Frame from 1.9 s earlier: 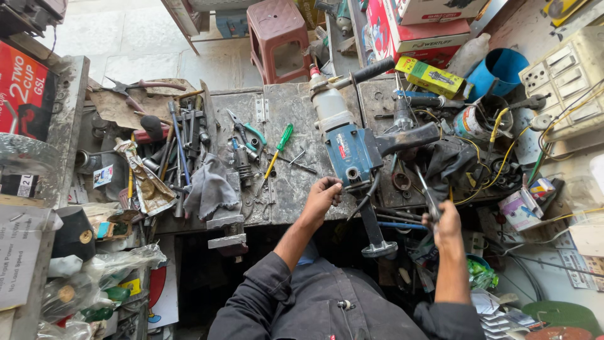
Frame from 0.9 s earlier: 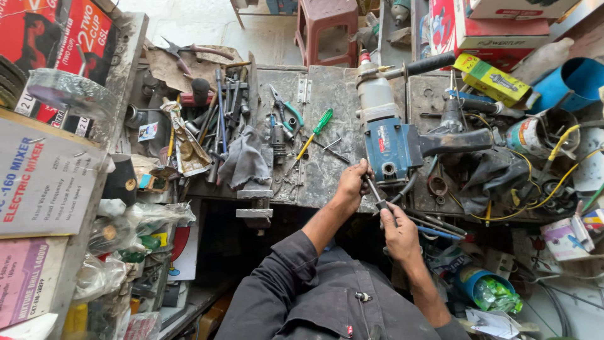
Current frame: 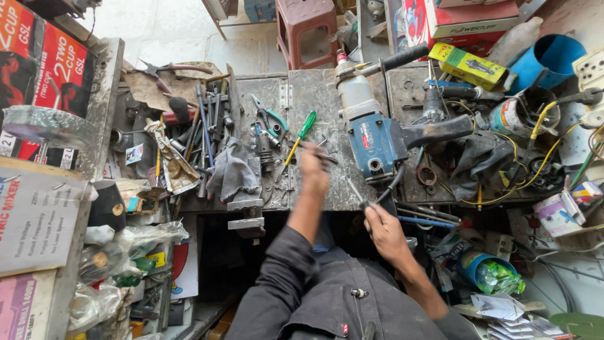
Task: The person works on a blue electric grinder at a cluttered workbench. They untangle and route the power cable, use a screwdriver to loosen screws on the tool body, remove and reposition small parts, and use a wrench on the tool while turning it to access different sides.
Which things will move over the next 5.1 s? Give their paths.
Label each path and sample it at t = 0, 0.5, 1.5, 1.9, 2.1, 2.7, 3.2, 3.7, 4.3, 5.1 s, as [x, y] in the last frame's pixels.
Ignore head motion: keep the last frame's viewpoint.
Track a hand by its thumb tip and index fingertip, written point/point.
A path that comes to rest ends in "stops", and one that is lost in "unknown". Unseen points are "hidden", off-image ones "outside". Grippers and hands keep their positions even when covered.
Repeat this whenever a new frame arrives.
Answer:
black-handled screwdriver: [362, 201] [391, 198] [366, 194] [366, 192] [371, 193] [391, 161] [394, 163] [392, 162] [391, 162] [395, 169]
left hand: [312, 141]/[319, 146] [331, 157]/[323, 155] [346, 154]/[349, 151] [351, 153]/[356, 149] [354, 152]/[359, 149] [367, 156]/[370, 136] [371, 160]/[376, 138] [370, 161]/[376, 138] [383, 175]/[398, 151] [381, 180]/[400, 162]
right hand: [370, 212]/[365, 209] [397, 209]/[390, 203] [372, 203]/[366, 196] [371, 201]/[367, 195] [379, 197]/[366, 198] [395, 167]/[394, 161] [396, 167]/[395, 161] [396, 167]/[394, 161] [391, 174]/[399, 163] [392, 191]/[406, 185]

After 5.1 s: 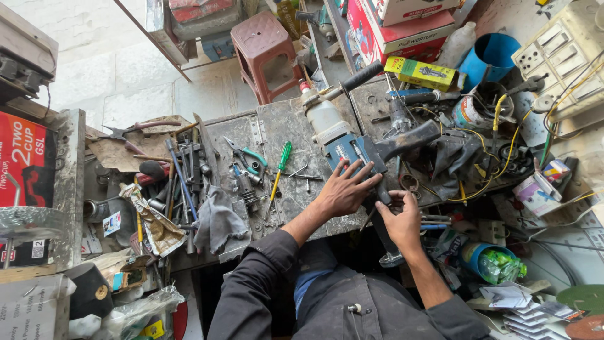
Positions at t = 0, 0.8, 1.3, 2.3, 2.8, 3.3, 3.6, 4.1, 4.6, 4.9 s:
right hand: [379, 202]/[391, 195] [384, 200]/[391, 195] [382, 201]/[393, 198] [392, 197]/[388, 199] [390, 197]/[388, 198] [385, 200]/[391, 195] stops

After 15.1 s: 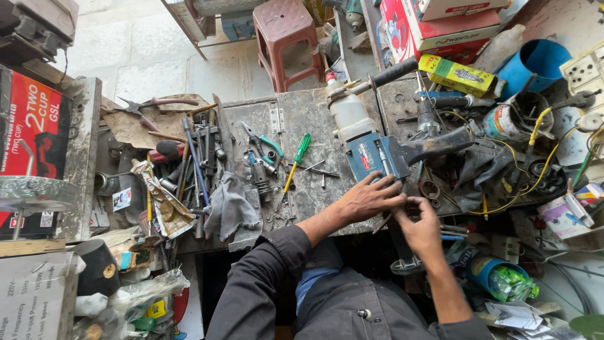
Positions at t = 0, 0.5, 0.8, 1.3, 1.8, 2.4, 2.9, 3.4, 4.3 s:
black-handled screwdriver: [397, 191] [398, 196] [401, 199] [393, 213] [318, 132] [383, 171] [370, 189] [368, 186] [365, 186]
left hand: [387, 204]/[403, 195] [389, 211]/[408, 203] [396, 225]/[413, 218] [398, 222]/[411, 214] [324, 123]/[319, 113] [379, 184]/[392, 174] [355, 154]/[346, 154] [367, 168]/[362, 173] [371, 176]/[357, 185]
right hand: [394, 207]/[406, 200] [399, 155]/[400, 150] [379, 143]/[386, 142] [384, 162]/[383, 165] [315, 181]/[323, 180] [386, 180]/[393, 164] [376, 201]/[371, 205] [378, 198]/[372, 201] [362, 204]/[368, 199]

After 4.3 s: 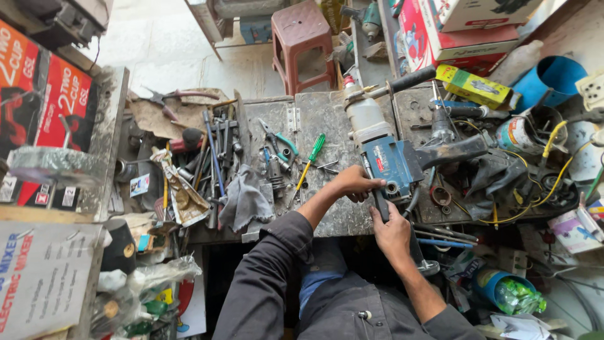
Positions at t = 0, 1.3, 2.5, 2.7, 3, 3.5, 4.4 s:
black-handled screwdriver: [376, 191] [372, 202] [373, 199] [372, 198] [371, 197] [372, 199] [372, 203]
left hand: [383, 180]/[368, 189] [384, 199]/[371, 203] [384, 199]/[369, 203] [384, 200]/[367, 204] stops

